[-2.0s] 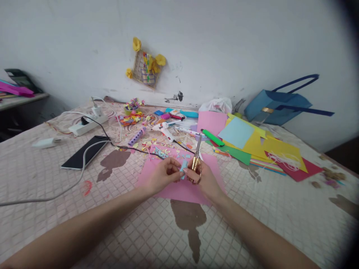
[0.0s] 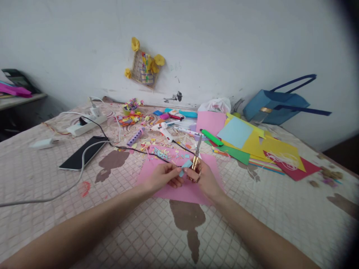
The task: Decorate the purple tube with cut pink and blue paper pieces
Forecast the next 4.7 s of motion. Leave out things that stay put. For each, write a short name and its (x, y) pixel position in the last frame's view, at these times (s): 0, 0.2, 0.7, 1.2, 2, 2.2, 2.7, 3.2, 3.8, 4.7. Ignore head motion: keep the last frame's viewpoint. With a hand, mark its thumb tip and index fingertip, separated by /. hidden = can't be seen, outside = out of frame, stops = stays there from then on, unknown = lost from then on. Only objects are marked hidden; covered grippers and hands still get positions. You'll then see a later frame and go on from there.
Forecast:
right hand: (184, 169)/(190, 166) (186, 166)/(190, 165) (187, 166)/(190, 165) (188, 163)/(190, 166) (189, 165)/(191, 166) (189, 165)/(191, 166) (190, 163)/(191, 165) (186, 168)/(190, 168) (187, 167)/(190, 168) (186, 170)/(190, 169)

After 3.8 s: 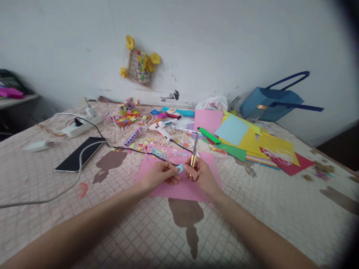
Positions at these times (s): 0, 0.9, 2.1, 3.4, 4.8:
light blue paper strip: (180, 168) (180, 168) (179, 170) (177, 167) (170, 156)
left hand: (181, 170)/(178, 175) (181, 170)/(177, 176) (177, 164)/(175, 171) (179, 168)/(174, 172) (171, 157)/(167, 161)
right hand: (184, 165)/(187, 166) (183, 168)/(187, 167) (184, 169)/(187, 167) (181, 172)/(184, 170) (191, 160)/(184, 168)

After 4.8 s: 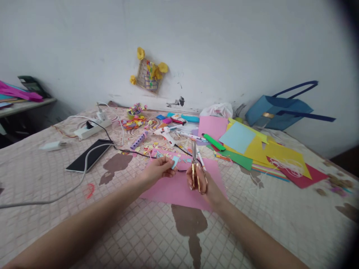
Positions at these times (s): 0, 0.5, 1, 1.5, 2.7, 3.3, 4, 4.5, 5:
gold-handled scissors: (195, 164) (187, 172) (187, 172) (187, 172) (193, 169) (193, 169) (202, 163) (200, 164) (198, 163)
light blue paper strip: (175, 161) (170, 157) (170, 157) (171, 157) (174, 168) (174, 172) hidden hidden hidden
small light blue paper piece: hidden hidden hidden hidden hidden (179, 162) (186, 178) stops
left hand: (176, 162)/(172, 166) (170, 156)/(168, 160) (170, 157)/(168, 160) (171, 157)/(169, 161) (175, 166)/(171, 172) (175, 163)/(177, 166) (184, 180)/(186, 177) (186, 179)/(183, 180) (185, 177)/(181, 173)
right hand: (196, 166)/(188, 174) (194, 168)/(186, 188) (194, 167)/(186, 187) (193, 168)/(186, 187) (195, 165)/(192, 180) (194, 165)/(191, 179) (190, 173)/(195, 173) (189, 174)/(193, 174) (188, 174)/(192, 174)

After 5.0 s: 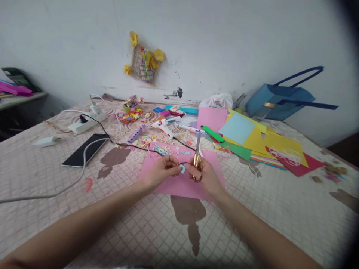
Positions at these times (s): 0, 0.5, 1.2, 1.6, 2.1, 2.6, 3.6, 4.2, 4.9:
left hand: (184, 169)/(180, 165) (187, 173)/(185, 178) (186, 172)/(184, 177) (186, 171)/(182, 178) (186, 172)/(180, 178) (186, 173)/(183, 176) (187, 175)/(181, 179) (186, 172)/(181, 176) (182, 164)/(180, 170)

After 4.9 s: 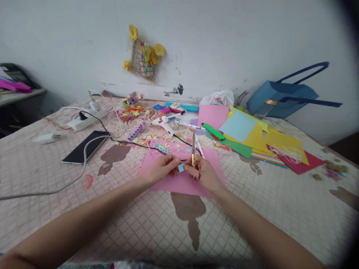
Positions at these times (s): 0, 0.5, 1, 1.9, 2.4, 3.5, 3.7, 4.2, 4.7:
gold-handled scissors: (194, 155) (194, 155) (197, 153) (184, 163) (185, 163) (183, 167) (184, 166) (194, 157) (193, 159)
small light blue paper piece: (181, 168) (183, 172) (181, 165) (169, 147) (171, 150) (170, 153) (169, 154) (178, 169) (177, 169)
left hand: (182, 161)/(180, 167) (184, 170)/(179, 173) (184, 166)/(180, 169) (170, 149)/(169, 151) (171, 151)/(169, 154) (171, 158)/(168, 161) (170, 158)/(167, 161) (178, 170)/(175, 175) (178, 169)/(174, 168)
right hand: (185, 166)/(189, 166) (184, 166)/(189, 165) (186, 163)/(190, 164) (191, 158)/(185, 179) (192, 158)/(186, 179) (188, 161)/(187, 180) (186, 164)/(187, 182) (193, 156)/(190, 169) (190, 156)/(189, 169)

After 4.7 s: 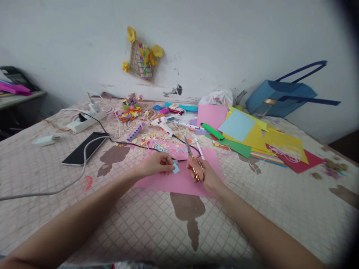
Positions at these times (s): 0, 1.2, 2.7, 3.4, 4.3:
gold-handled scissors: (192, 159) (191, 159) (194, 154) (194, 153) (200, 149)
light blue paper strip: (174, 162) (174, 162) (174, 162) (175, 164) (187, 160)
left hand: (177, 169)/(173, 168) (176, 160)/(175, 162) (168, 156)/(167, 154) (176, 165)/(177, 165) (179, 166)/(183, 160)
right hand: (189, 156)/(188, 169) (194, 153)/(185, 166) (198, 150)/(189, 161) (190, 156)/(188, 164) (192, 159)/(192, 155)

